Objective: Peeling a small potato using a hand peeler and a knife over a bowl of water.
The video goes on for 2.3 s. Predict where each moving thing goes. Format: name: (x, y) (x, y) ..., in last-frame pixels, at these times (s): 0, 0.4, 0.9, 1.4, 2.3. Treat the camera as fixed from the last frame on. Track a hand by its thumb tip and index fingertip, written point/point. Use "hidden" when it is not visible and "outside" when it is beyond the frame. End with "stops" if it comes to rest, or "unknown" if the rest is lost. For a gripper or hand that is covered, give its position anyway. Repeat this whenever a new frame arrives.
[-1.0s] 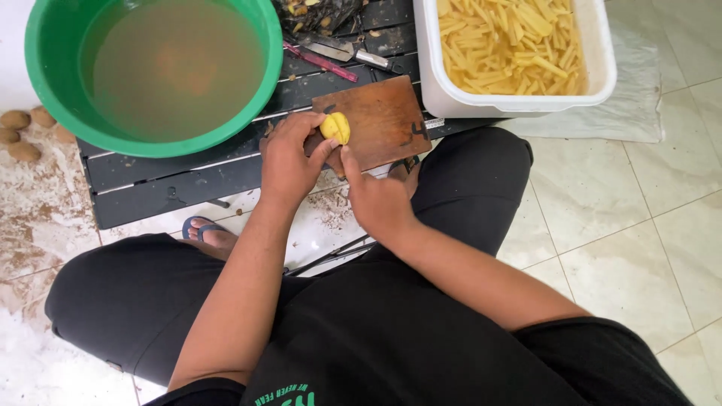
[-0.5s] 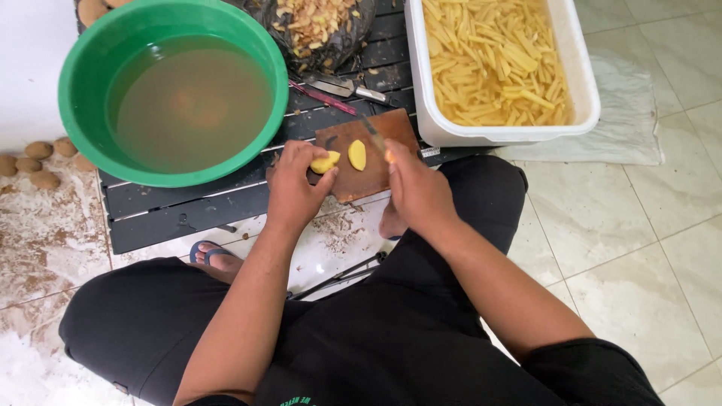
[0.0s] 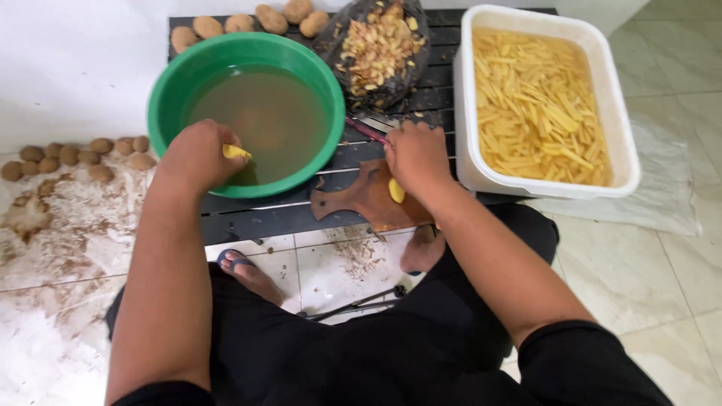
larger peeled potato piece: (235, 152) (229, 143) (246, 143) (250, 141) (256, 126)
pink hand peeler: (364, 129) (363, 126) (369, 94) (280, 115) (281, 119)
left hand: (239, 160)/(236, 153) (233, 149)/(223, 121) (251, 156)/(244, 138) (252, 154)/(241, 135) (258, 143)/(243, 123)
right hand: (386, 150)/(391, 149) (380, 131)/(382, 140) (388, 102)/(399, 107) (305, 119)/(295, 117) (297, 111)/(284, 115)

